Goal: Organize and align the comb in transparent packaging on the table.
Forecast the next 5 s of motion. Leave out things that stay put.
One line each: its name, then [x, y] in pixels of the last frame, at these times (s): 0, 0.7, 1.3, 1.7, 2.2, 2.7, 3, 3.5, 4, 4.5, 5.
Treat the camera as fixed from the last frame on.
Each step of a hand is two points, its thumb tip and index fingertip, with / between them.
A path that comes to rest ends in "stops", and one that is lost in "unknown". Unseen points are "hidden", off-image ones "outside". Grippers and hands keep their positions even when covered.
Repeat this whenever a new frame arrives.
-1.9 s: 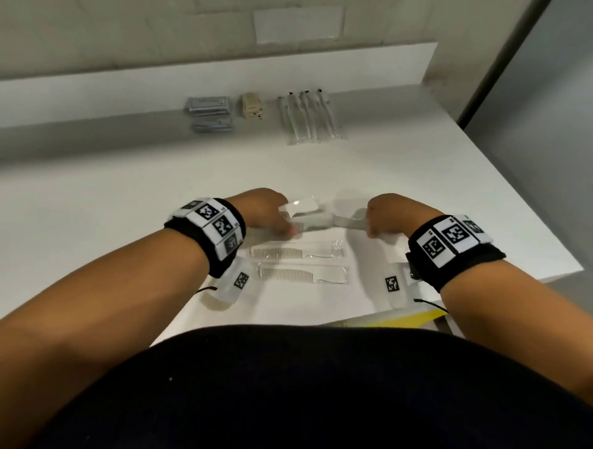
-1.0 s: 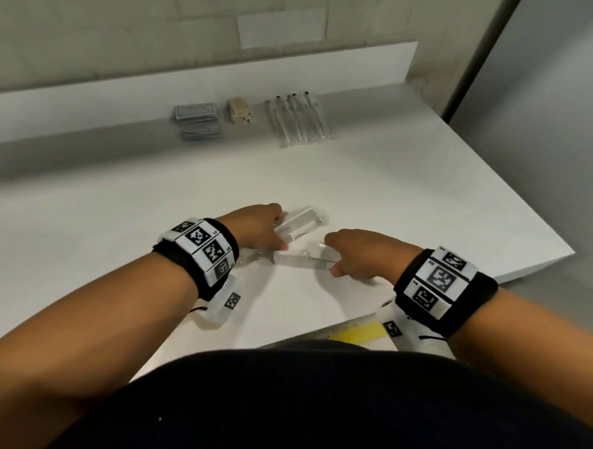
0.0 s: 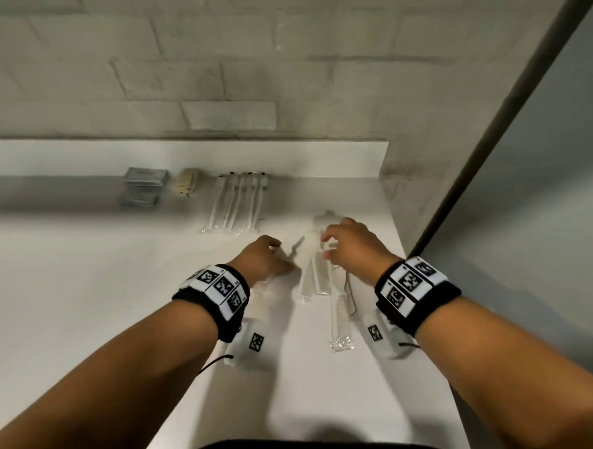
white comb in clear wrapper: [283, 257] [286, 218] [292, 218] [287, 211] hidden hidden hidden hidden hidden hidden hidden
white comb in clear wrapper: [321, 268] [333, 239] [315, 202] [303, 204] [294, 199] [295, 200] [298, 195] [298, 195] [298, 195] [298, 195] hidden
white comb in clear wrapper: [308, 272] [304, 267] [304, 267] [304, 267] [304, 267] [304, 267] [304, 267] [330, 202] [328, 215] stops
white comb in clear wrapper: [347, 289] [344, 277] stops
left hand: [297, 266]/[279, 243] [272, 204]/[274, 207] [287, 210]/[288, 199] [292, 228]/[287, 209] [292, 227]/[290, 204] [290, 228]/[285, 216] [289, 227]/[286, 207] [292, 209]/[293, 193] [309, 217]/[300, 209] [308, 218]/[303, 209] [322, 223]/[325, 207]
right hand: [321, 254]/[322, 241] [354, 238]/[347, 233] [332, 209]/[325, 199] [308, 217]/[305, 209] [298, 219]/[306, 204] [305, 218]/[299, 206] [312, 247]/[303, 248] [340, 205]/[341, 200] [327, 221]/[326, 207] [322, 223]/[318, 203] [351, 288]/[316, 273]

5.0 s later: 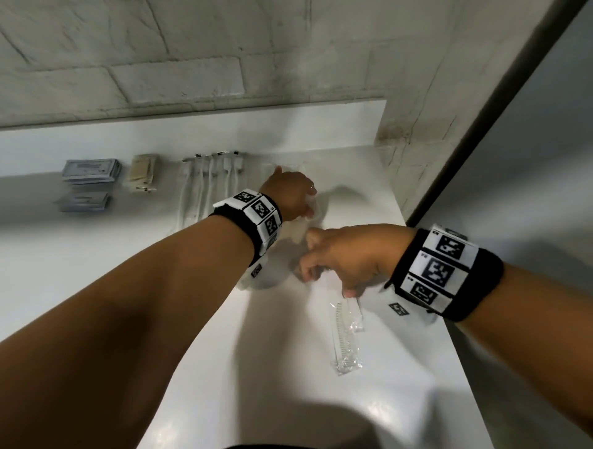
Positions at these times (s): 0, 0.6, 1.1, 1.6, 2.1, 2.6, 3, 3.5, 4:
white comb in clear wrapper: [345, 329] [374, 240] [346, 191] [331, 197] [332, 195] [332, 193] [332, 193] hidden hidden
white comb in clear wrapper: [352, 301] [352, 301] [352, 301] [352, 301] [352, 301] [394, 280] [372, 214] [361, 193] [362, 195]
left hand: [313, 210]/[314, 189] [310, 206]/[313, 189] [311, 206]/[315, 190] [315, 207]/[313, 186] [313, 200]/[315, 184] [317, 196]/[318, 186] [336, 198]/[334, 183] [339, 206]/[336, 191] [339, 206]/[337, 204]
right hand: [354, 293]/[312, 278] [402, 229]/[390, 222] [354, 189]/[352, 178] [332, 207]/[329, 181] [341, 214]/[323, 205] [379, 245]/[385, 240] [382, 233]/[366, 207] [359, 205]/[353, 179] [362, 209]/[350, 178]

